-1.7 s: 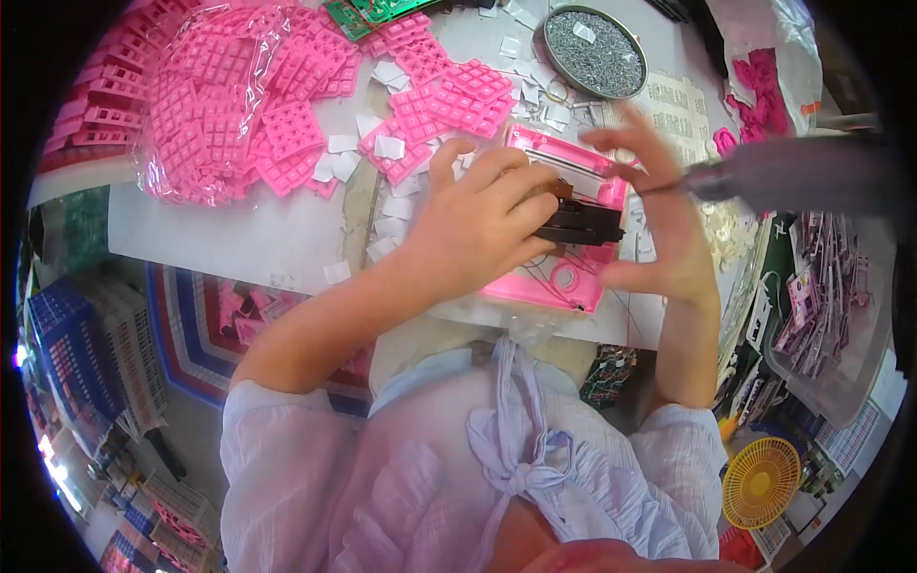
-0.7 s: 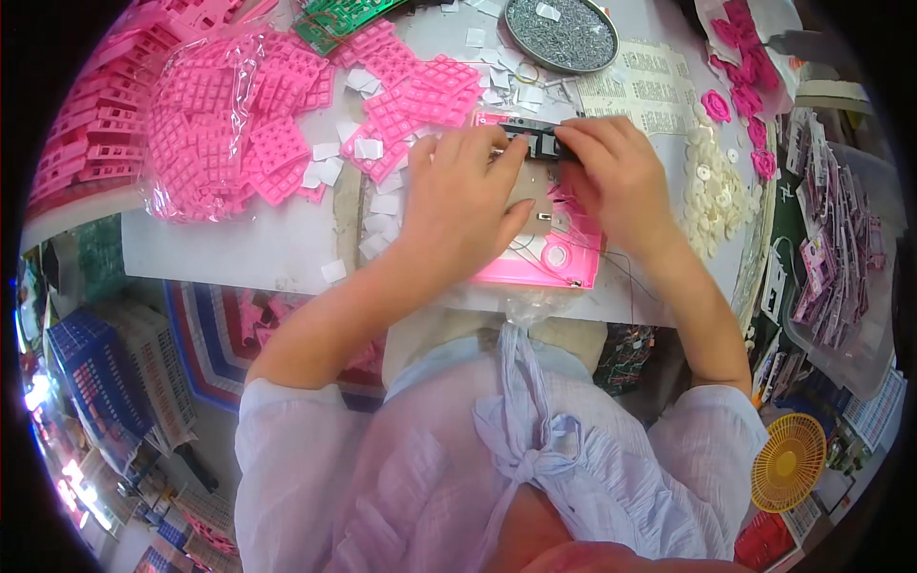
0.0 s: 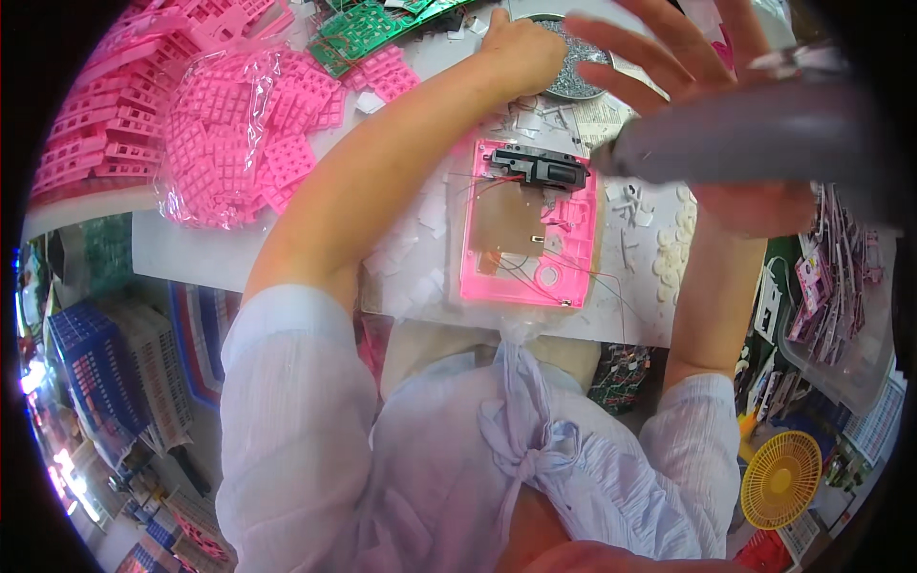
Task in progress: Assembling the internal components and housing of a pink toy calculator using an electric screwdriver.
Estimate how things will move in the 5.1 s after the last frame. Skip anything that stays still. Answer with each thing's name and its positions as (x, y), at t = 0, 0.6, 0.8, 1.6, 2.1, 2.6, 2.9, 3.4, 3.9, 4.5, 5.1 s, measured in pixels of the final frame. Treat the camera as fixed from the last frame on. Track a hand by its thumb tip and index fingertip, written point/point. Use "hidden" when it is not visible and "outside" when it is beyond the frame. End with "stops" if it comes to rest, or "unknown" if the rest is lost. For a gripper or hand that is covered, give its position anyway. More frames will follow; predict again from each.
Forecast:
gray electric screwdriver: (745, 136) (801, 211) (797, 246) (726, 145) (738, 69) stops
pink housing with circuit board and wires: (529, 223) (529, 223) (529, 223) (529, 223) (430, 262) hidden hidden hidden hidden hidden hidden
black plastic roller module: (537, 168) (537, 168) (537, 168) (571, 170) (386, 210) hidden hidden hidden hidden hidden hidden
magenta rose-shaped knob: hidden hidden hidden hidden (725, 144) (664, 179) (583, 275) (541, 284) (560, 247) stops
left hand: (590, 76)/(578, 67) (599, 155)/(589, 144) (584, 216)/(579, 210) (560, 190)/(561, 161) (370, 246)/(377, 196) (453, 249)/(467, 223) (577, 239)/(584, 228) (507, 289)/(519, 262) (529, 284)/(551, 266) (526, 294)/(548, 261) unknown
right hand: (742, 96)/(692, 24) (735, 176)/(741, 103) (730, 224)/(742, 139) (610, 127)/(624, 111) (723, 111)/(733, 103) (680, 196)/(684, 180) (615, 255)/(614, 240) (540, 291)/(548, 251) (571, 229)/(575, 221) (576, 229)/(587, 229) (638, 237)/(639, 221)

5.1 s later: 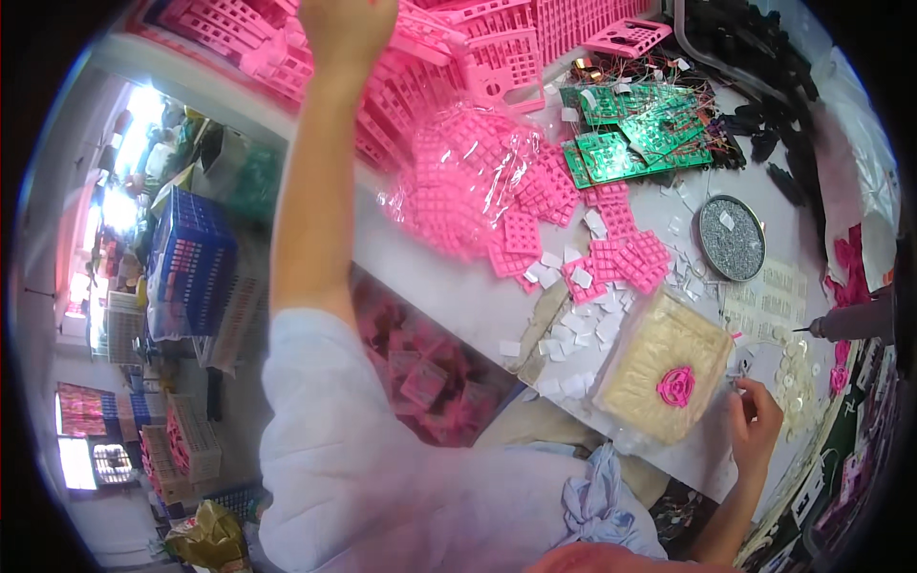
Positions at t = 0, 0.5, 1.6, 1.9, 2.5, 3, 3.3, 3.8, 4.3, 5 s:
pink front housing with cutouts: (503, 69) (543, 69) (649, 313) (649, 301) (661, 317) (683, 331) (689, 336) (693, 348) (687, 340) (672, 323)
Hello Kitty printed faceplate: hidden hidden hidden hidden (873, 409) (679, 347) (684, 341) (662, 336) (672, 356) (669, 343)
left hand: outside (531, 28)/(522, 26) (638, 302)/(639, 233) (628, 288)/(626, 218) (643, 316)/(649, 273) (646, 310)/(662, 287) (674, 342)/(651, 247) (669, 354)/(653, 248) (660, 377)/(654, 274) (641, 252)/(648, 271)
right hand: (734, 398)/(738, 385) (719, 413)/(725, 401) (769, 407)/(779, 382) (845, 437)/(848, 435) (862, 451)/(875, 443) (732, 409)/(755, 362) (704, 393)/(720, 336) (710, 391)/(718, 347) (677, 409)/(713, 342) (675, 421)/(690, 363)

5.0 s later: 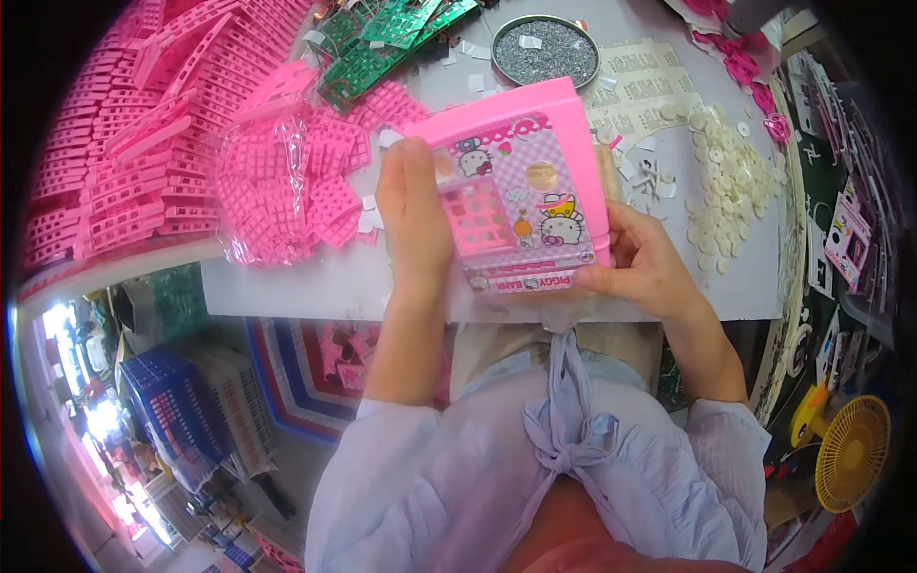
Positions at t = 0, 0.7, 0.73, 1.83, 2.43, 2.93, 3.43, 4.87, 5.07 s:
pink front housing with cutouts: (513, 179) (506, 153) (508, 154) (551, 217) stops
Hello Kitty printed faceplate: (510, 203) (499, 172) (501, 174) hidden hidden hidden hidden hidden hidden
left hand: (410, 143)/(439, 153) (408, 172)/(447, 182) (406, 173)/(447, 183) (494, 297)/(515, 260) (549, 292)/(564, 245) (580, 191)/(567, 197) (549, 263)/(556, 234) (534, 51)/(530, 56) (559, 65)/(542, 64)
right hand: (578, 277)/(560, 206) (571, 241)/(568, 186) (568, 245)/(565, 191) (602, 224)/(585, 178) (675, 114)/(663, 99) (596, 178)/(585, 140) (586, 221)/(583, 207) (695, 57)/(693, 40) unknown

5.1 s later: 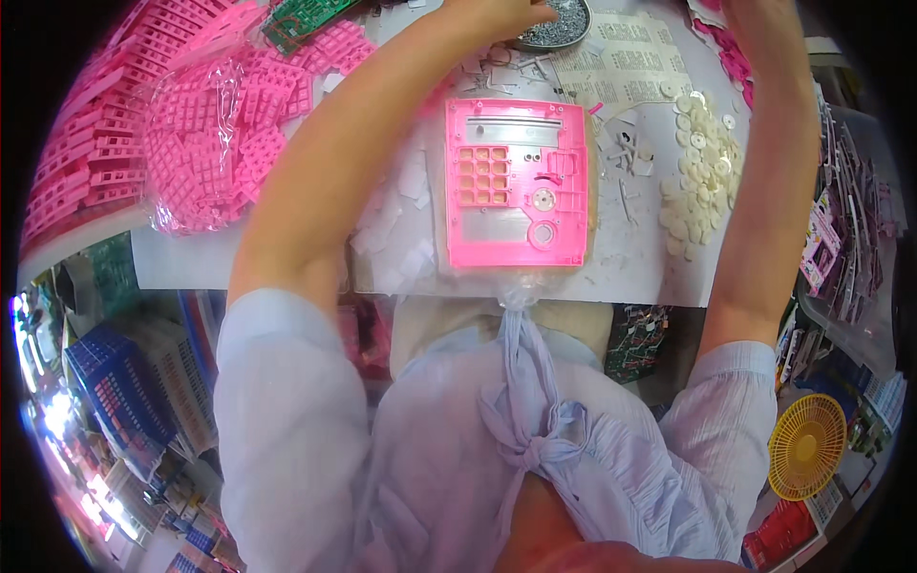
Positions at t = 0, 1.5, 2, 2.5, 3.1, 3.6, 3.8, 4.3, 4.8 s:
gray electric screwdriver: hidden (677, 223) (793, 154) (780, 12) stops
pink keypad: hidden hidden hidden hidden (445, 27) (460, 49) stops
pink keypad: hidden hidden (420, 84) (375, 79) (417, 99) (441, 108) (434, 139) (428, 159) (456, 182)
pink keypad: hidden hidden hidden (360, 94) (386, 147) (381, 179) (368, 244) (379, 223) (387, 278)
left hand: (549, 23)/(529, 19) (523, 234)/(527, 227) (412, 101)/(397, 85) (375, 106)/(371, 96) (368, 155)/(387, 117) (351, 199)/(389, 171) (344, 242)/(365, 224) (365, 235)/(360, 208) (385, 272)/(368, 253)

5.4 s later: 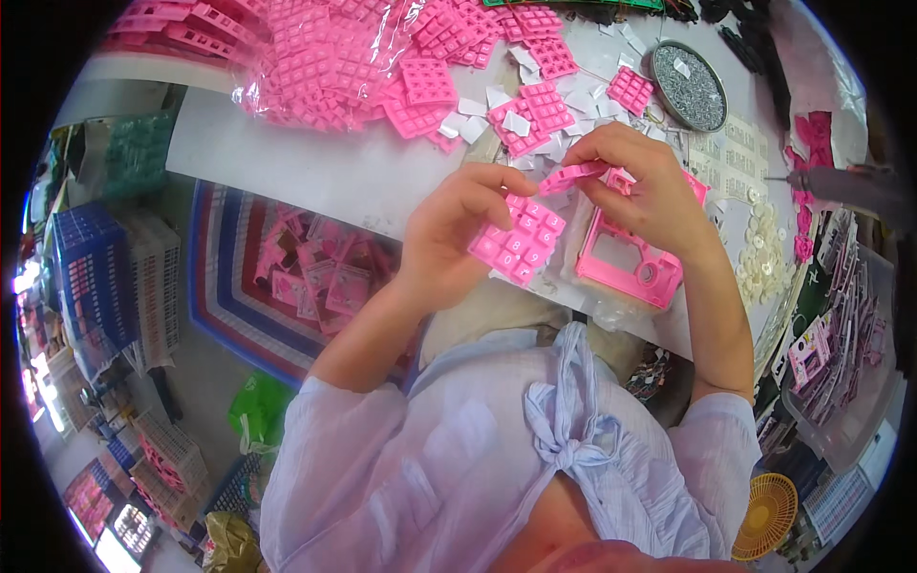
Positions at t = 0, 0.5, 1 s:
pink keypad: (573, 176) (584, 190) (598, 209)
pink keypad: (517, 238) (542, 262) (602, 271)
left hand: (512, 245)/(507, 226) (541, 264)/(540, 237) (581, 269)/(605, 270)
right hand: (591, 184)/(573, 161) (600, 200)/(598, 179) (619, 277)/(626, 209)

